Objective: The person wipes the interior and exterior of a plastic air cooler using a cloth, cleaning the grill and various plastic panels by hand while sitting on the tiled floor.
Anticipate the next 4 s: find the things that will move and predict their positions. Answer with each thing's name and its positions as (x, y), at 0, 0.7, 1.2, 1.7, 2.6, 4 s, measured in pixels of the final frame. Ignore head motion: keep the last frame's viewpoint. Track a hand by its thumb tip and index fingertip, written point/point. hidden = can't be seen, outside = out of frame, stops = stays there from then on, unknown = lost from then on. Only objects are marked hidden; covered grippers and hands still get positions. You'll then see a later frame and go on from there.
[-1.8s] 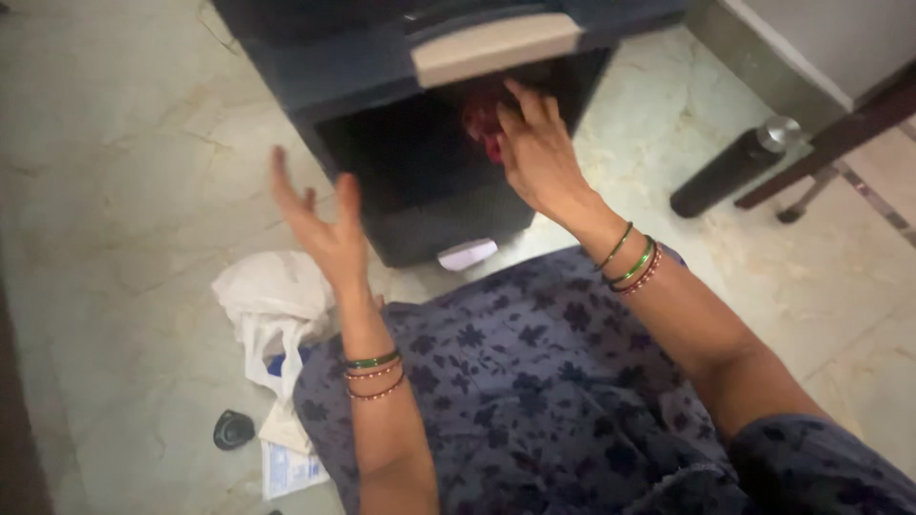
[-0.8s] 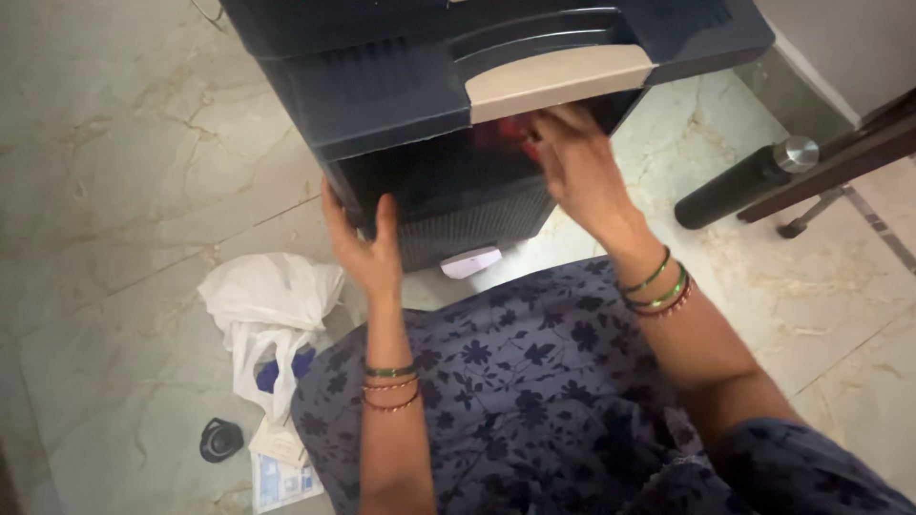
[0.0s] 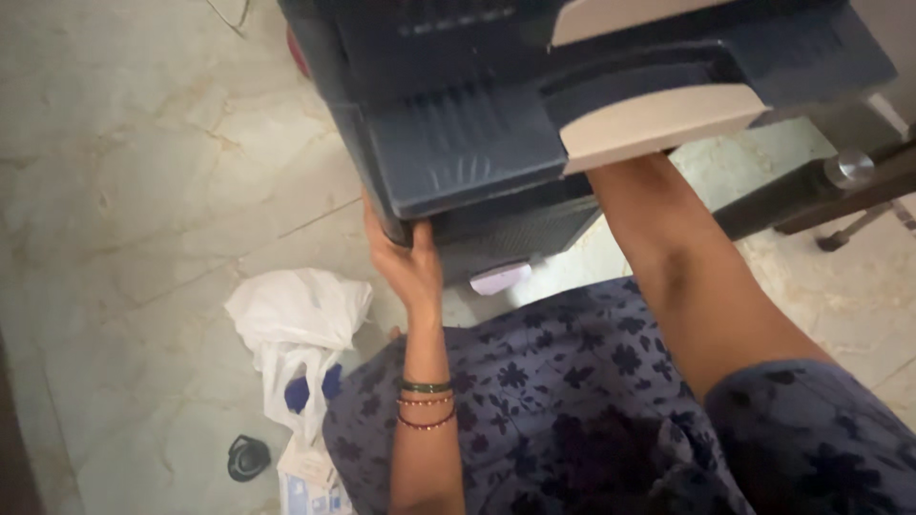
red and dark patterned cloth: hidden hidden hidden (421, 226) (559, 269) hidden
left hand: (423, 211)/(369, 185) (422, 211)/(365, 186) (374, 254)/(364, 193) (348, 282)/(364, 210) (558, 314)/(543, 269) (526, 248)/(498, 206)
right hand: (541, 47)/(542, 37) (443, 81)/(443, 64) (429, 143)/(422, 123) (458, 256)/(426, 242) (551, 277)/(548, 243) (545, 94)/(539, 75)

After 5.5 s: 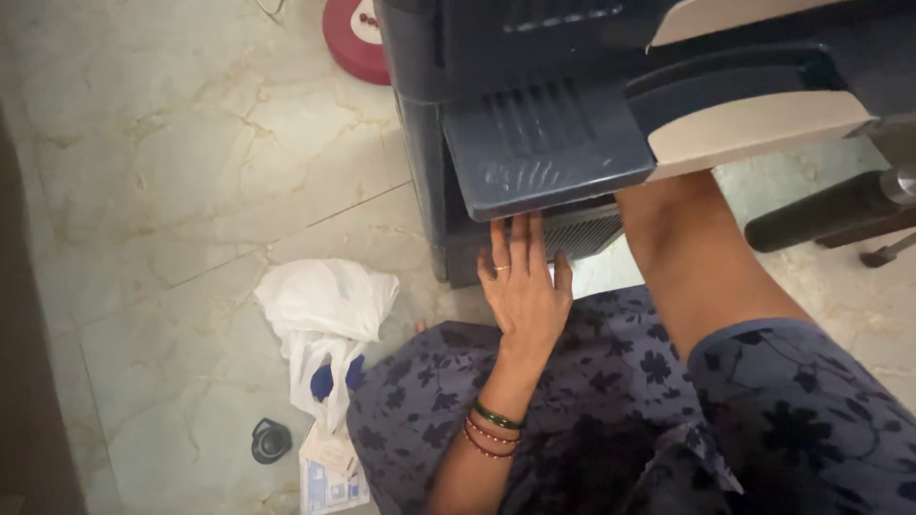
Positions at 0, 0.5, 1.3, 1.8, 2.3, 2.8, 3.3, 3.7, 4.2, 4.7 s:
red and dark patterned cloth: hidden hidden (450, 210) (547, 283) (590, 290) (571, 268) (598, 194) (474, 209) (470, 235) (503, 257)
left hand: (562, 253)/(531, 208) (549, 248)/(540, 219) (447, 292)/(408, 281) (411, 304)/(408, 278) (569, 309)/(564, 271) (545, 327)/(533, 273) (433, 263)/(398, 233) (396, 259)/(409, 219) (404, 256)/(411, 219) (410, 253)/(409, 221)
right hand: (605, 49)/(603, 35) (508, 78)/(501, 59) (481, 212)/(446, 200) (579, 288)/(548, 249) (606, 294)/(582, 266) (573, 289)/(566, 268) (618, 214)/(607, 166) (467, 253)/(462, 211) (475, 270)/(453, 241) (530, 264)/(492, 255)

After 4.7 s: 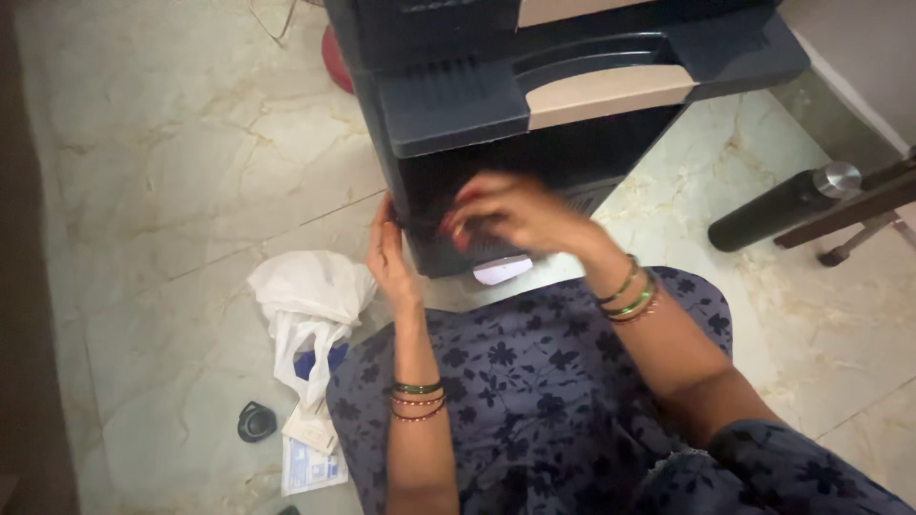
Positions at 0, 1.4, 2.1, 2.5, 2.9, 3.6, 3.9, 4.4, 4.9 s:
red and dark patterned cloth: (464, 223) hidden hidden (526, 147) (508, 176) (582, 128) hidden hidden hidden
left hand: (383, 221)/(386, 196) (422, 207)/(380, 190) (422, 201)/(377, 173) (418, 202)/(377, 176) stops
right hand: (487, 230)/(454, 221) (475, 119)/(464, 111) (507, 94)/(494, 73) (544, 160)/(535, 140) (553, 214)/(523, 162) (595, 161)/(593, 130) (556, 105)/(552, 89) (559, 106)/(553, 90) (545, 91)/(541, 69)

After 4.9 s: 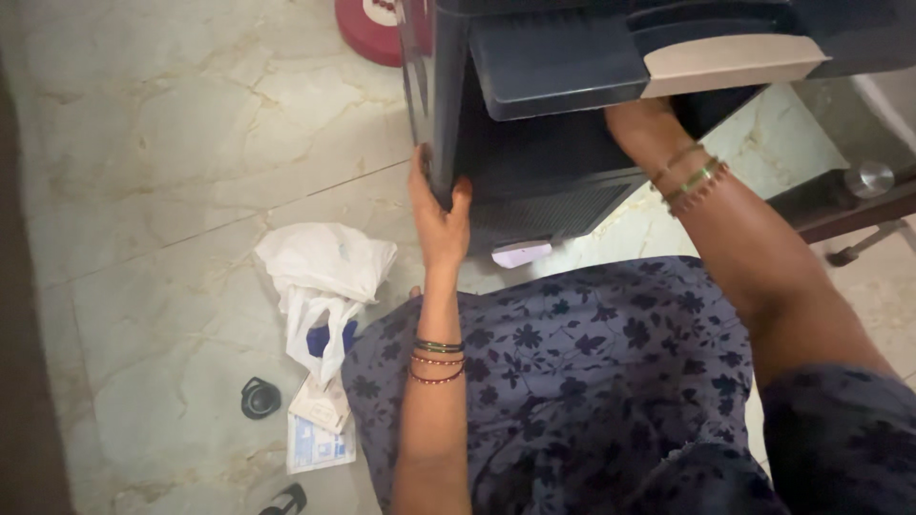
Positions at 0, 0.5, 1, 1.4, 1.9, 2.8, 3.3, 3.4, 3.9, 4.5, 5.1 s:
red and dark patterned cloth: hidden (640, 112) hidden hidden hidden hidden hidden hidden (467, 156) (481, 158) (505, 161)
left hand: (464, 180)/(419, 148) (461, 178)/(418, 148) (467, 178)/(425, 148) (470, 169)/(425, 137) (471, 175)/(423, 125) (483, 168)/(431, 125) (460, 188)/(439, 174) (466, 185)/(442, 163) (483, 190)/(442, 155) (489, 193)/(448, 150) (475, 194)/(431, 156)
right hand: (598, 61)/(595, 37) (658, 149)/(649, 114) (594, 48)/(590, 36) (578, 31)/(575, 18) (568, 29)/(567, 14) (539, 40)/(539, 23) (535, 44)/(536, 26) (532, 49)/(532, 30) (478, 146)/(468, 126) (487, 126)/(481, 110) (523, 167)/(506, 146)

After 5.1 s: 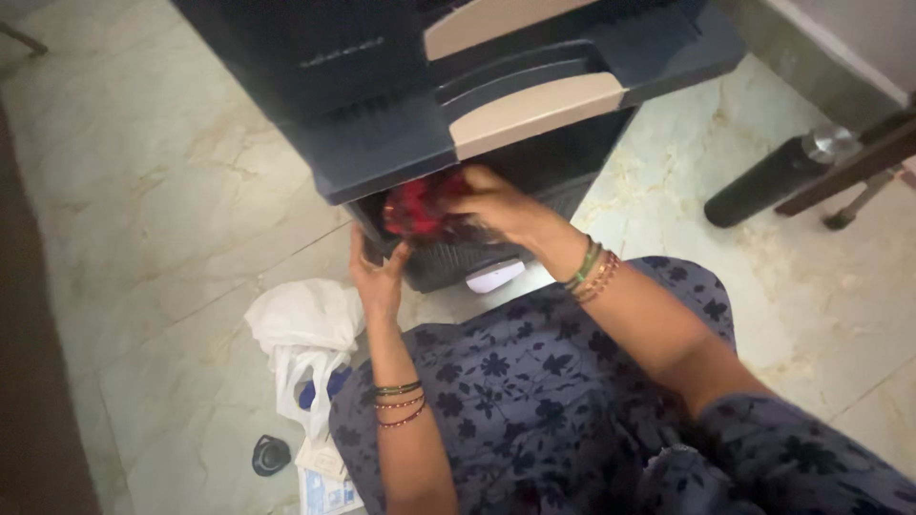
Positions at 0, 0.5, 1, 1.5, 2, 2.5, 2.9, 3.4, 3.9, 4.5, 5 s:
red and dark patterned cloth: (425, 209) (417, 208) (409, 207) (517, 166) (515, 202) (362, 258) (276, 166) (342, 260) (351, 261) (443, 258) (489, 195)
left hand: (410, 241)/(366, 212) (418, 246)/(364, 208) (414, 248)/(364, 208) (417, 248)/(360, 210) (398, 247)/(356, 210) (320, 267)/(365, 210) (311, 272)/(354, 212) (294, 281)/(340, 217) (298, 283)/(347, 220) (317, 279)/(351, 228) (346, 261)/(348, 230)
right hand: (441, 212)/(425, 195) (494, 150)/(484, 138) (427, 249)/(417, 224) (514, 210)/(507, 193) (509, 229)/(511, 213) (388, 273)/(373, 258) (323, 204)/(288, 178) (371, 280)/(347, 262) (382, 288)/(353, 269) (468, 275)/(451, 252) (500, 193)/(488, 188)

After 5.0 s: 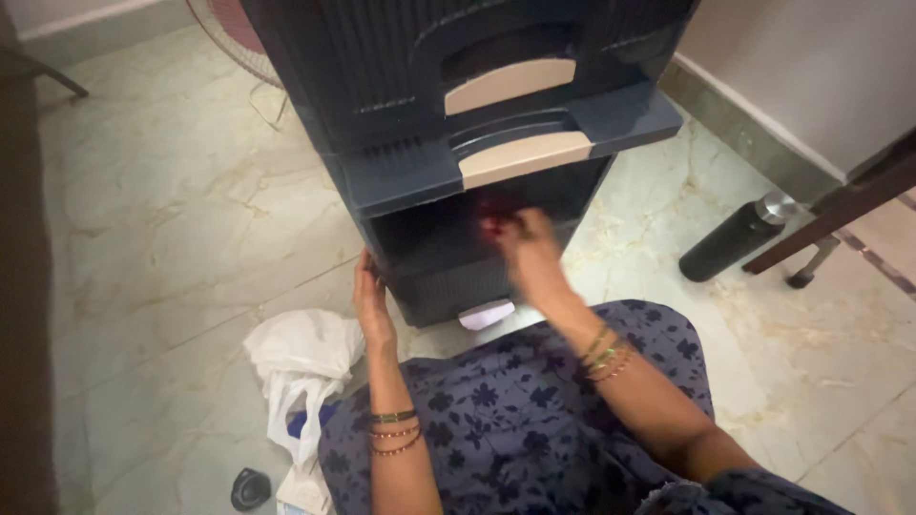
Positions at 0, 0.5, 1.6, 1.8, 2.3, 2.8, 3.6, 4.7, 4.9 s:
red and dark patterned cloth: (497, 223) (507, 225) (606, 266) (604, 271) (614, 262) (617, 264) (607, 263) stops
white plastic bag: (302, 358) (302, 358) (302, 358) (302, 358) (302, 358) (332, 335) (280, 325) hidden hidden
left hand: (364, 276)/(366, 250) (366, 275)/(370, 247) (446, 279)/(413, 265) (477, 228)/(470, 193) (454, 270)/(445, 247) (348, 361)/(275, 348) (264, 341)/(261, 335) (438, 145)/(433, 133) (433, 128)/(424, 115)
right hand: (507, 222)/(497, 217) (523, 243)/(520, 221) (607, 263)/(614, 245) (608, 266)/(612, 249) (612, 259)/(620, 238) (614, 261)/(620, 244) (607, 263)/(611, 243) (602, 265)/(601, 243) (602, 268)/(600, 248)

